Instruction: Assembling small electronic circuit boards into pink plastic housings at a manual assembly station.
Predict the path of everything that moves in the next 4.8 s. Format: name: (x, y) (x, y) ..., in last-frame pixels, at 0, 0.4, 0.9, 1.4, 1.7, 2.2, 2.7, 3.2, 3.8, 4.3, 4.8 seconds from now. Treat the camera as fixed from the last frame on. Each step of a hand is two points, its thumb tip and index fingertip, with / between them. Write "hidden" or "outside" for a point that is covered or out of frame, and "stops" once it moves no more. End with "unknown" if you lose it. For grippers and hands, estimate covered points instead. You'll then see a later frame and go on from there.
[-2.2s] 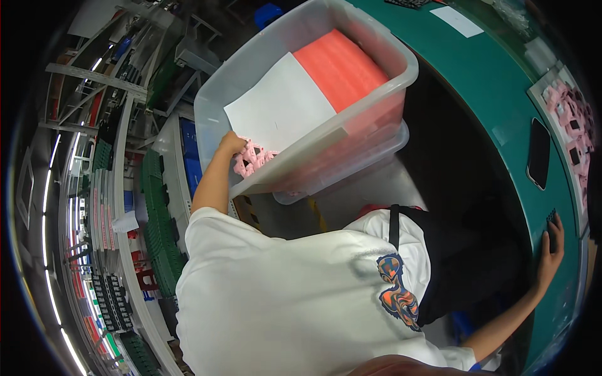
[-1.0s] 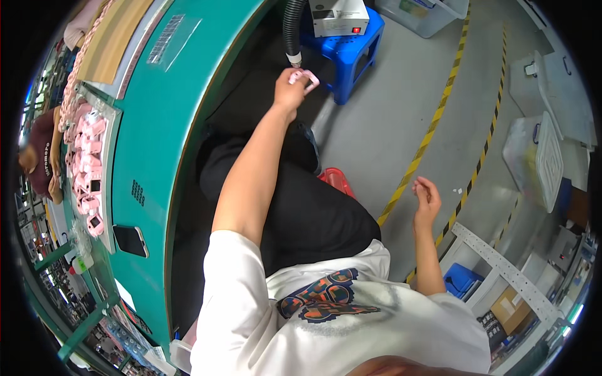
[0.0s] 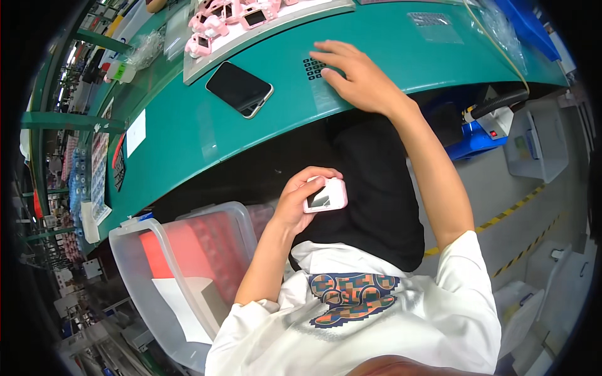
pink toy camera housing: (325, 195) (335, 171) (338, 171) (342, 172) (346, 167) (343, 158) (337, 148) (314, 86) (366, 125) (473, 214) (476, 216)
clear sheet of small black stickers: (314, 69) (321, 110) (320, 118) (326, 118) (332, 113) (329, 111) (325, 104) (317, 47) (318, 34) stops
small black sticker: hidden hidden hidden hidden hidden hidden hidden (359, 82) (436, 162) (486, 214) (486, 215)
left hand: (324, 179)/(334, 173) (324, 141)/(336, 138) (322, 141)/(329, 137) (328, 139)/(336, 141) (330, 134)/(338, 134) (326, 124)/(337, 128) (324, 116)/(339, 122) (314, 55)/(322, 66) (364, 96)/(372, 95) (473, 213)/(488, 206) (473, 219)/(490, 210)
right hand: (334, 77)/(318, 61) (343, 121)/(323, 105) (341, 138)/(330, 127) (348, 141)/(341, 131) (354, 136)/(348, 128) (351, 133)/(346, 128) (346, 125)/(342, 121) (368, 92)/(364, 85) (439, 169)/(440, 164) (486, 226)/(492, 220) (486, 226)/(491, 221)

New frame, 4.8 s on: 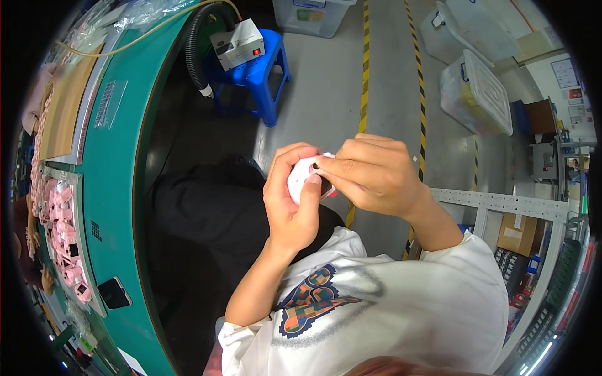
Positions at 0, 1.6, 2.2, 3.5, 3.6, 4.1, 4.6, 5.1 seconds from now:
pink toy camera housing: (311, 179) (278, 182) (197, 231) (123, 345) (95, 316) hidden hidden hidden
pile of pink toy camera housings: (64, 235) (64, 235) (64, 235) (64, 235) (64, 235) (70, 251) (67, 237) (65, 229)
left hand: (314, 182)/(315, 153) (251, 153)/(264, 146) (182, 233)/(179, 224) (123, 348)/(116, 347) (97, 318)/(91, 317) (96, 280)/(74, 283) (86, 251)/(65, 265) (74, 256)/(59, 270)
right hand: (332, 168)/(324, 166) (275, 152)/(274, 156) (208, 223)/(206, 217) (240, 291)/(234, 290) (239, 291)/(234, 290) (236, 294)/(231, 292) (236, 297)/(232, 294) (234, 301)/(230, 298)

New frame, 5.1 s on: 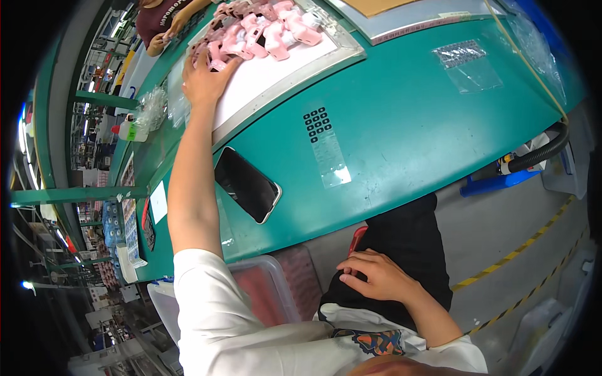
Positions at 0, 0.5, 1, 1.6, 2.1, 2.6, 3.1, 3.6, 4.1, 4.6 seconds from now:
pink toy camera housing: hidden hidden hidden hidden hidden hidden hidden hidden (222, 349) (408, 262)
clear sheet of small black stickers: (318, 125) (318, 125) (324, 112) (345, 173) (354, 202) (362, 171) (370, 135) (313, 109) stops
pile of pink toy camera housings: (259, 35) (254, 39) hidden hidden hidden (297, 40) stops
left hand: (241, 60)/(206, 50) (219, 75)/(190, 63) (303, 237)/(309, 248) (339, 210)/(348, 202) (338, 225)/(345, 222) (370, 162)/(375, 164) (355, 216)/(348, 203) outside (222, 352)/(224, 352) (405, 263)/(407, 246)
right hand: (346, 277)/(343, 270) (347, 283)/(343, 276) (339, 151)/(326, 129) (360, 212)/(349, 204) (350, 227)/(344, 221) (378, 170)/(372, 160) (398, 110)/(395, 99) (402, 104)/(399, 96) (440, 115)/(438, 103) (481, 254)/(484, 248)

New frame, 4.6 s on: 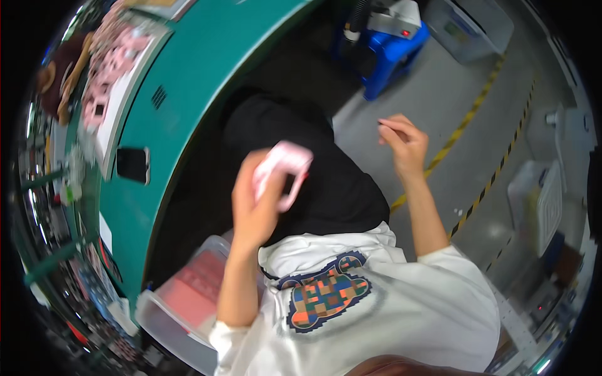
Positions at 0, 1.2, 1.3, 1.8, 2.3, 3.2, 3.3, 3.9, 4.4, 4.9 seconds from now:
pink toy camera housing: (283, 174) (357, 67) (378, 87) (348, 169) (352, 187) (332, 199) (330, 204) (118, 117) hidden hidden
pink toy camera housing: hidden hidden hidden hidden hidden hidden hidden hidden (315, 369) (284, 369)
small black sticker: (379, 122) (415, 165) (423, 153) (357, 160) (359, 177) hidden hidden hidden hidden hidden
left hand: (277, 175)/(275, 160) (359, 59)/(361, 61) (372, 77)/(374, 77) (353, 175)/(361, 142) (355, 188)/(365, 161) (328, 200)/(335, 174) (323, 205)/(323, 176) (234, 371)/(224, 362) (283, 372)/(286, 375) (283, 369)/(283, 369)
right hand: (383, 129)/(381, 121) (416, 169)/(416, 163) (421, 160)/(421, 154) (377, 166)/(367, 160) (377, 185)/(366, 183) (340, 196)/(330, 181) (339, 204)/(326, 187) (121, 122)/(116, 108) (180, 63)/(175, 52) (283, 71)/(269, 61)

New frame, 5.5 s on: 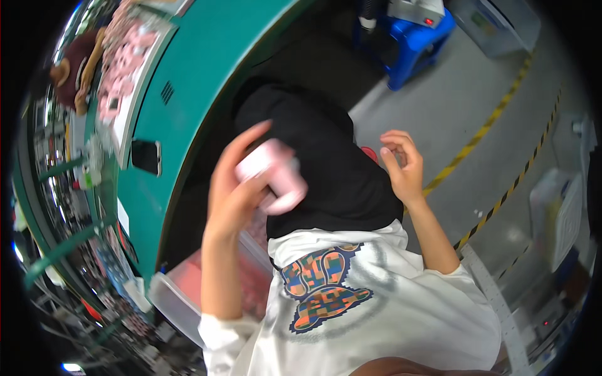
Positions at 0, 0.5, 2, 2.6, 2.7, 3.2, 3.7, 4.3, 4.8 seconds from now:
pink toy camera housing: (274, 176) (343, 46) (245, 206) (241, 179) (240, 182) (217, 177) (178, 105) (274, 214) (312, 267)
clear sheet of small black stickers: (167, 93) (167, 93) (200, 131) (211, 149) (206, 148) (188, 136) (161, 80) hidden hidden
small black sticker: hidden hidden hidden hidden hidden (190, 146) (196, 68) (224, 155) (307, 245)
left hand: (264, 185)/(257, 137) (337, 40)/(339, 41) (228, 189)/(230, 172) (214, 158)/(224, 150) (211, 162)/(221, 154) (183, 151)/(197, 145) (158, 91)/(172, 91) (258, 203)/(260, 183) (303, 254)/(317, 237)
right hand: (382, 152)/(379, 143) (415, 172)/(417, 165) (216, 132)/(196, 122) (229, 146)/(208, 147) (224, 149)/(207, 151) (200, 143)/(192, 142) (203, 67)/(201, 65) (237, 162)/(223, 153) (311, 251)/(300, 246)

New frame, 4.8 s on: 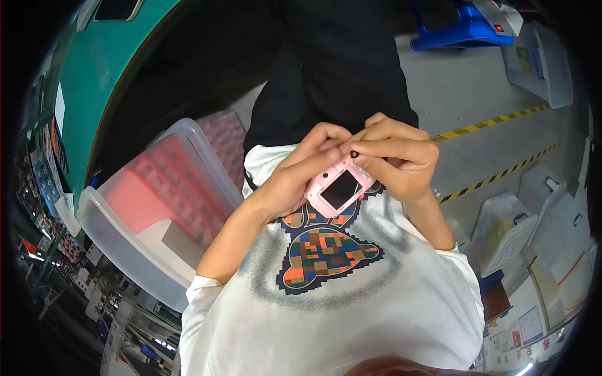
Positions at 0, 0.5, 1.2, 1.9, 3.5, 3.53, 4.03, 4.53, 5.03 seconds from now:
pink toy camera housing: (339, 186) (347, 164) (344, 158) (344, 155) hidden hidden hidden hidden hidden
pink toy camera housing: hidden hidden hidden hidden hidden hidden hidden (240, 265) (220, 251)
small black sticker: (355, 154) (350, 148) (348, 150) (343, 145) hidden hidden hidden hidden hidden
left hand: (329, 166)/(350, 149) (338, 169)/(363, 134) (341, 163)/(366, 129) (334, 160)/(358, 116) unknown
right hand: (353, 164)/(351, 152) (372, 146)/(369, 147) (368, 144)/(367, 148) (366, 146)/(360, 140) (325, 79)/(320, 74) (326, 79)/(321, 74) (302, 60)/(292, 57) (341, 58)/(334, 54) (346, 56)/(341, 51)

